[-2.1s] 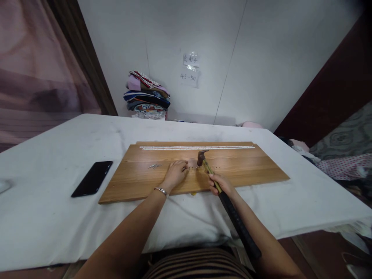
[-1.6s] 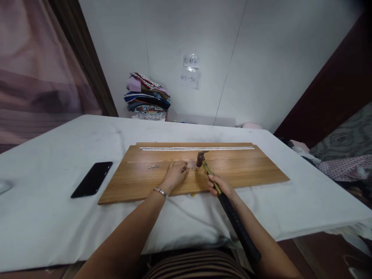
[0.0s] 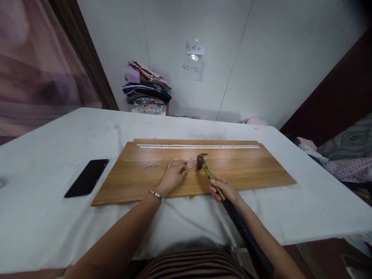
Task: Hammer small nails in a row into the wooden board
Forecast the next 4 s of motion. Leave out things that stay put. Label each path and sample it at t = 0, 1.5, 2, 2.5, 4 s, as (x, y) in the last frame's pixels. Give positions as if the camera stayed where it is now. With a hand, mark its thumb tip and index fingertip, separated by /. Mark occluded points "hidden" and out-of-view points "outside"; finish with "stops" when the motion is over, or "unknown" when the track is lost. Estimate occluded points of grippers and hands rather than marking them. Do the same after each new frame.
claw hammer with yellow and black handle: (227, 204) (235, 196) (236, 197) (235, 199) (232, 200)
right hand: (211, 180)/(209, 180) (215, 175)/(216, 179) stops

